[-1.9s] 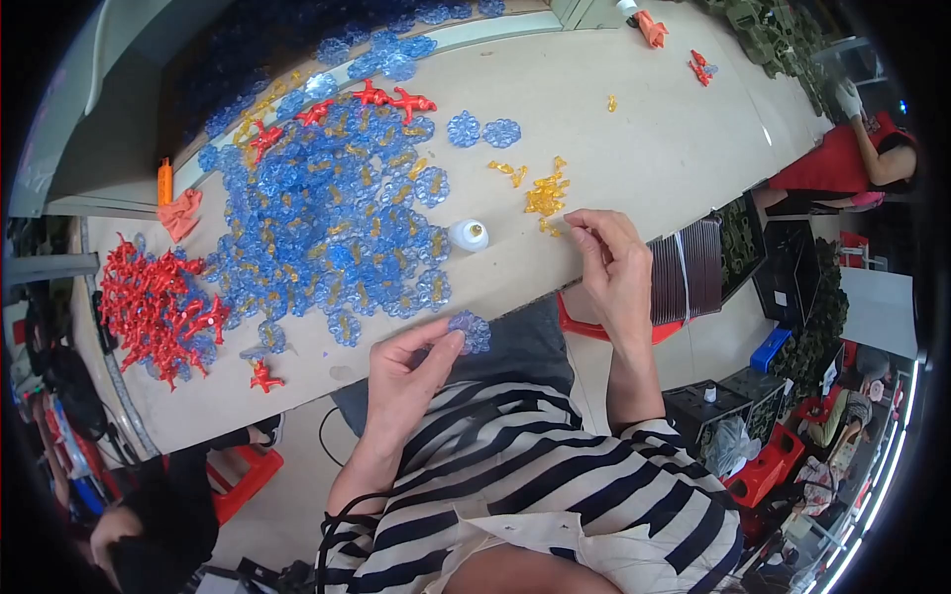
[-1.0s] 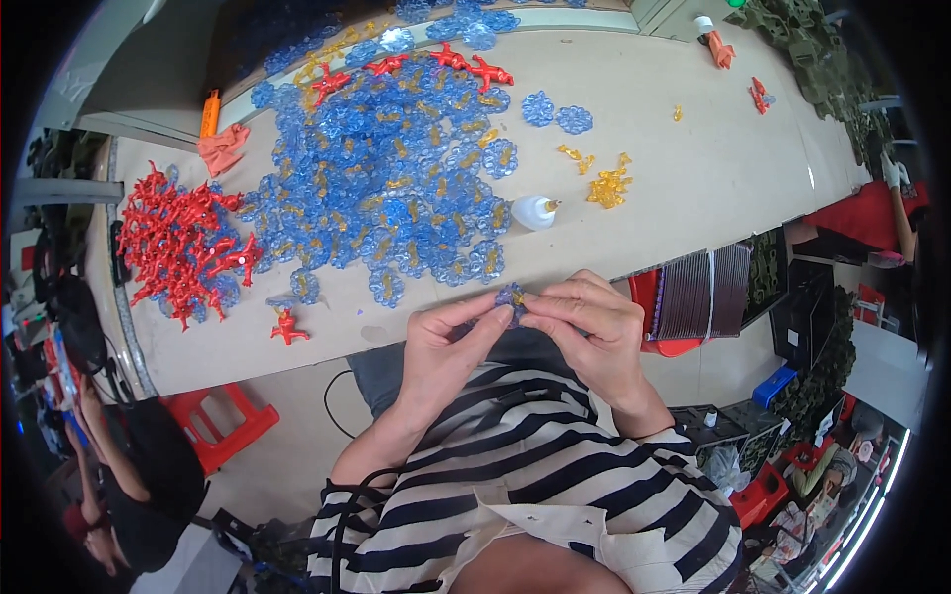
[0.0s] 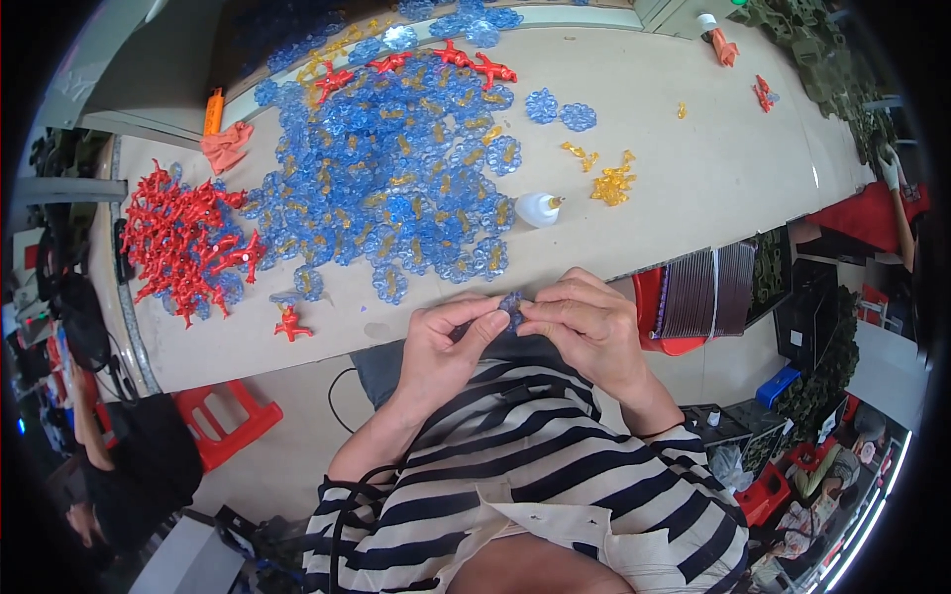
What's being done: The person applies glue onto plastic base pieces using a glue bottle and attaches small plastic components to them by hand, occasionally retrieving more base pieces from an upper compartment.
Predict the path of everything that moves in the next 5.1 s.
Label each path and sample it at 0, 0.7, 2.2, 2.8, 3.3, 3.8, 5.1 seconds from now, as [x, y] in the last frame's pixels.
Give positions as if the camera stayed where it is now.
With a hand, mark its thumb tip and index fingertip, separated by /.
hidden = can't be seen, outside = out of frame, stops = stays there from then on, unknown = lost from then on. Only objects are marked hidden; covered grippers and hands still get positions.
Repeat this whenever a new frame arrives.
white glue bottle with yellow nozzle: [538, 209] [538, 209] [572, 329] [554, 325] [548, 327] [576, 246] [545, 221]
translucent blue plastic base: [458, 333] [444, 286] [481, 296] [476, 291] [474, 290] [481, 302] [509, 311]
left hand: [502, 318]/[511, 303] [482, 266]/[471, 235] [474, 311]/[470, 265] [476, 308]/[469, 260] [474, 310]/[465, 262] [463, 303]/[474, 269] [494, 311]/[500, 281]
right hand: [526, 331]/[531, 309] [552, 267]/[567, 235] [542, 341]/[560, 291] [533, 337]/[549, 291] [531, 337]/[545, 292] [555, 258]/[567, 222] [574, 290]/[574, 270]

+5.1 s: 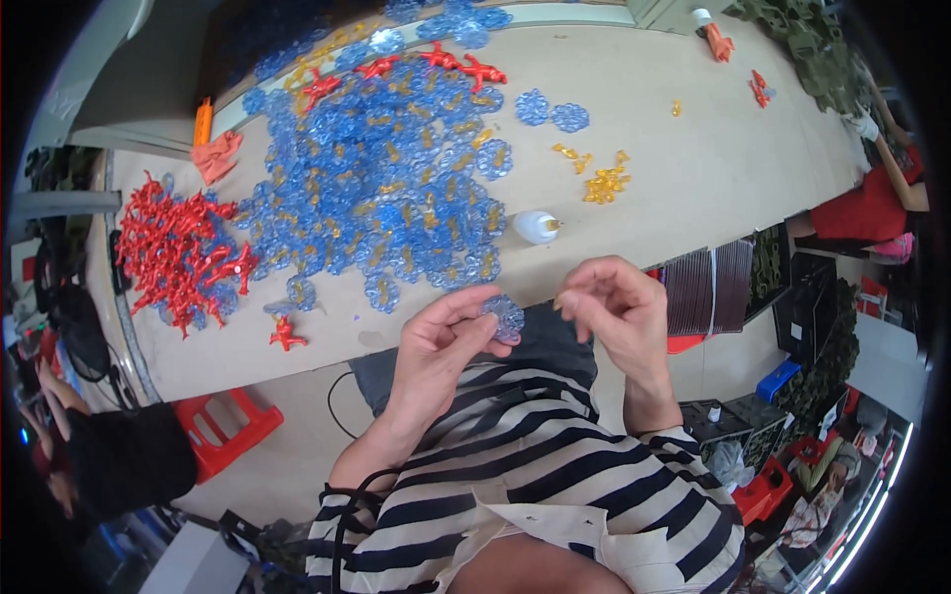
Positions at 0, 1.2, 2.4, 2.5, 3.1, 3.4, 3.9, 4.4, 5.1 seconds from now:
white glue bottle with yellow nozzle: [536, 226] [536, 226] [536, 226] [536, 226] [536, 226] [536, 226] [536, 226] [558, 240] [624, 273]
translucent blue plastic base: [502, 318] [496, 309] [494, 319] [494, 319] [490, 309] [485, 311] [431, 304] stops
translucent blue plastic base: [569, 116] [569, 116] [569, 116] [569, 116] [569, 116] [569, 116] [569, 116] [569, 116] [544, 213]
translucent blue plastic base: [532, 107] [532, 107] [532, 107] [532, 107] [532, 107] [532, 107] [532, 107] [522, 163] [501, 265]
small yellow plastic component: [560, 303] [504, 310] [503, 317] [503, 317] [495, 307] [494, 309] [434, 306] stops
left hand: [486, 318]/[492, 288] [490, 324]/[490, 285] [486, 326]/[493, 300] [485, 325]/[492, 300] [480, 318]/[485, 289] [478, 321]/[481, 290] [404, 304]/[394, 282] [557, 119]/[550, 101] [549, 219]/[549, 211]
right hand: [567, 296]/[567, 276] [517, 326]/[521, 301] [518, 333]/[511, 313] [518, 332]/[511, 313] [515, 324]/[509, 303] [510, 330]/[505, 307] [548, 277]/[568, 236] [555, 260]/[571, 224] [593, 285]/[610, 247]

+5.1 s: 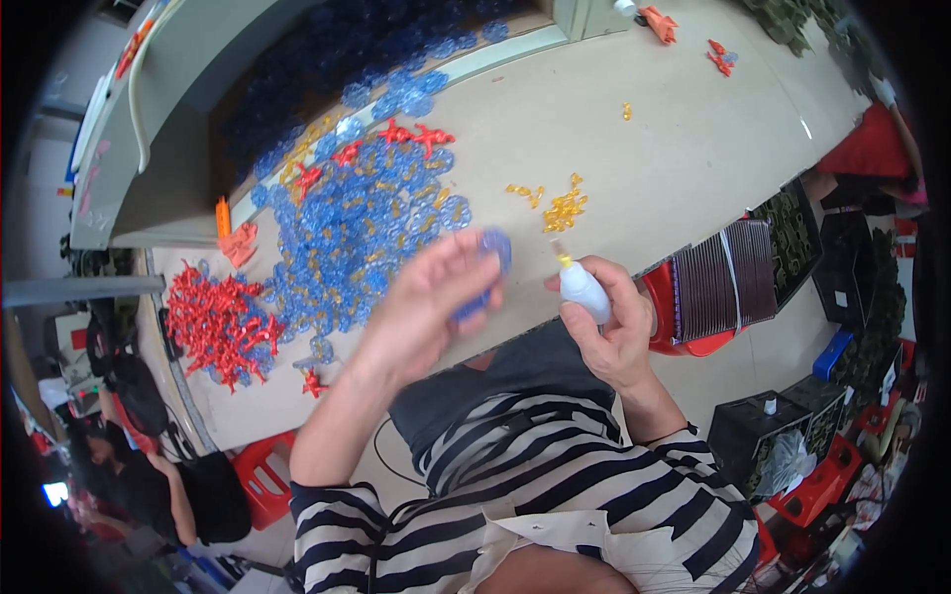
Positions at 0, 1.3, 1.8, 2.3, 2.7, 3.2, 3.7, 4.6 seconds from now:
white glue bottle with yellow nozzle: [582, 293] [490, 385] [485, 386] [507, 275] [486, 261] stops
translucent blue plastic base: [495, 252] [445, 352] [445, 348] [455, 358] [471, 357] [476, 357] [485, 358] [485, 357]
translucent blue plastic base: [470, 304] hidden hidden [420, 385] [429, 382] [436, 385] [455, 387] [450, 384]
small yellow plastic component: hidden hidden hidden [519, 188] [519, 188] [543, 243] [489, 352] [493, 352]
left hand: [495, 258]/[503, 249] [430, 364]/[441, 354] [434, 367]/[438, 349] [447, 368]/[447, 341] [455, 365]/[459, 343] [465, 371]/[464, 336] [484, 373]/[483, 343] [484, 377]/[486, 350]
right hand: [562, 308]/[573, 269] [498, 386]/[494, 348] [495, 385]/[491, 349] [518, 283]/[521, 247] [545, 207]/[541, 184] [556, 252]/[543, 235] [510, 369]/[491, 352] [511, 371]/[494, 351]

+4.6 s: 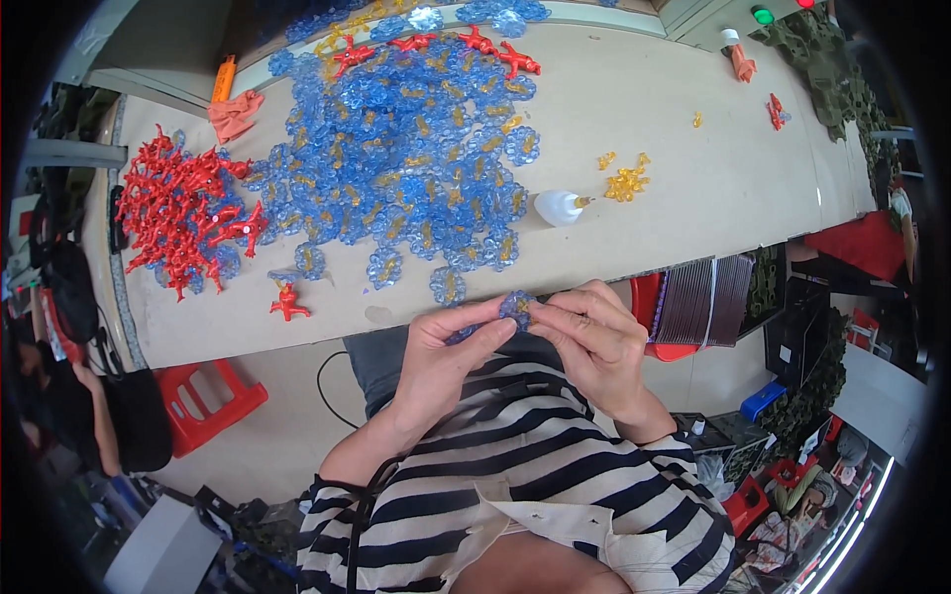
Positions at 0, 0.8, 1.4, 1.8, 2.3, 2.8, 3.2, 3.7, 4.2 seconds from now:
white glue bottle with yellow nozzle: [559, 206] [559, 206] [559, 206] [559, 206] [559, 206] [559, 206] [559, 206] [591, 256] [534, 311]
translucent blue plastic base: [514, 310] [506, 304] [509, 311] [506, 309] [507, 305] [476, 303] [407, 284] stops
translucent blue plastic base: [461, 333] [452, 332] [457, 339] [454, 333] [453, 328] [414, 334] [351, 322] [446, 334] [480, 309]
small yellow plastic component: [523, 306] [513, 303] [517, 319] [517, 315] [517, 309] [483, 304] [406, 284] stops
left hand: [503, 331]/[511, 303] [491, 322]/[499, 299] [498, 325]/[506, 301] [498, 321]/[507, 301] [497, 317]/[505, 296] [465, 316]/[469, 294] [376, 287]/[371, 267] [471, 358]/[439, 270] [478, 324]/[471, 276]
right hand: [537, 331]/[533, 305] [523, 326]/[523, 302] [530, 332]/[524, 306] [533, 324]/[526, 300] [529, 327]/[526, 297] [525, 329]/[529, 292] [575, 261]/[592, 233] [569, 265]/[583, 223] [497, 328]/[515, 282]

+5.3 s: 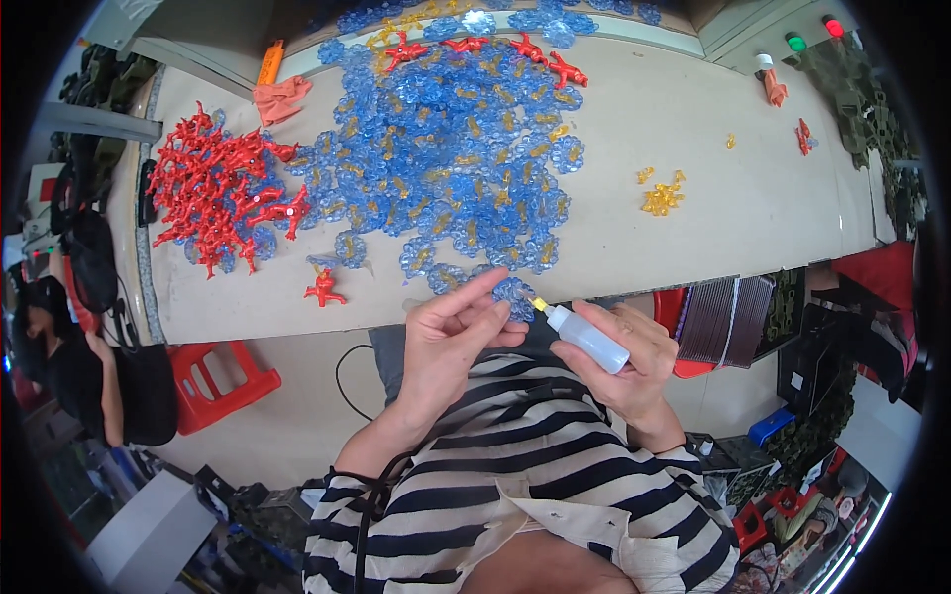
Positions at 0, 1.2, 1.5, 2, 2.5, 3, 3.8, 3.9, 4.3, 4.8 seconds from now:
white glue bottle with yellow nozzle: [587, 337] [600, 220] stops
translucent blue plastic base: [514, 298] [533, 319] [545, 323] [549, 307] [552, 314] [551, 310] [548, 311] [544, 309] [543, 317] [538, 317]
small yellow plastic component: [645, 175] [645, 175] [641, 176] [601, 303] [561, 306] [561, 309] hidden hidden hidden hidden
left hand: [501, 309]/[501, 267] [519, 323]/[525, 288] [530, 325]/[539, 292] [536, 315]/[543, 278] [542, 322]/[548, 286] [544, 321]/[549, 284] [537, 320]/[547, 296] [537, 317]/[546, 293] [538, 321]/[546, 302] [530, 319]/[535, 298]
right hand: [558, 347]/[580, 299] [598, 237]/[612, 204] [664, 174]/[655, 155] [602, 316]/[599, 292] [570, 329]/[568, 308] [568, 335]/[566, 308] [572, 333]/[567, 307] [571, 333]/[565, 308] [570, 341]/[561, 314] [563, 341]/[558, 316]

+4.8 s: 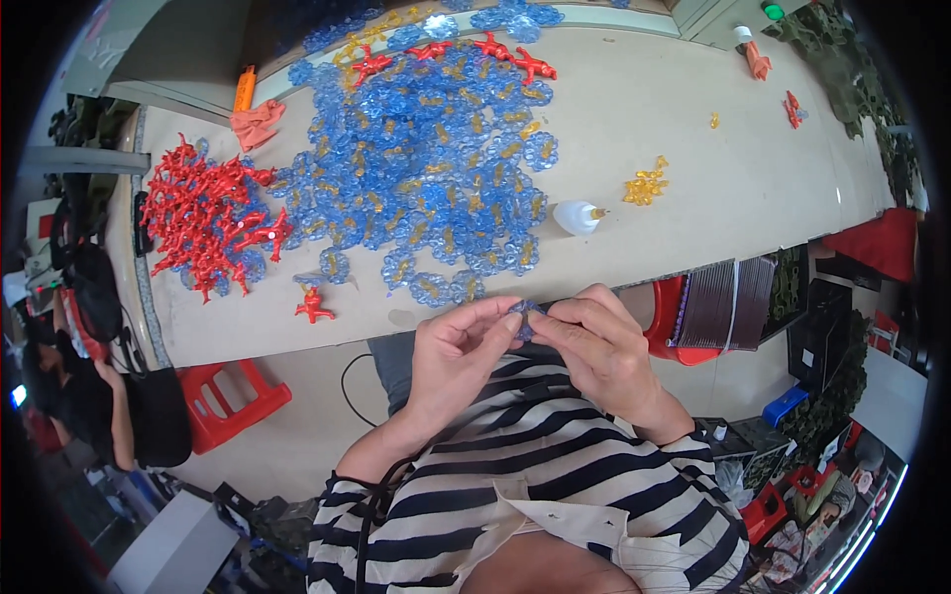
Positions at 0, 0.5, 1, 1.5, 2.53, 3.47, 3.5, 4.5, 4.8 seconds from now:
white glue bottle with yellow nozzle: [578, 217] [578, 217] [661, 237] [659, 226] [684, 247] [625, 296] [626, 293] [605, 338] [603, 333]
small bunch of blue plastic bases: hidden hidden hidden hidden [511, 105] [566, 342] [564, 334] [523, 294] [520, 291]
left hand: [515, 321]/[520, 299] [416, 265]/[406, 245] [561, 214]/[558, 191] [512, 22]/outside [476, 46]/[546, 82] [564, 332]/[578, 323] [563, 327]/[578, 319] [517, 301]/[525, 280] [515, 300]/[520, 275]
right hand: [551, 340]/[542, 316] [572, 252]/[597, 215] [635, 241]/[651, 221] [634, 230]/[652, 213] [646, 246]/[659, 223] [588, 312]/[596, 276] [587, 307]/[597, 271] [580, 344]/[600, 300] [578, 339]/[598, 294]

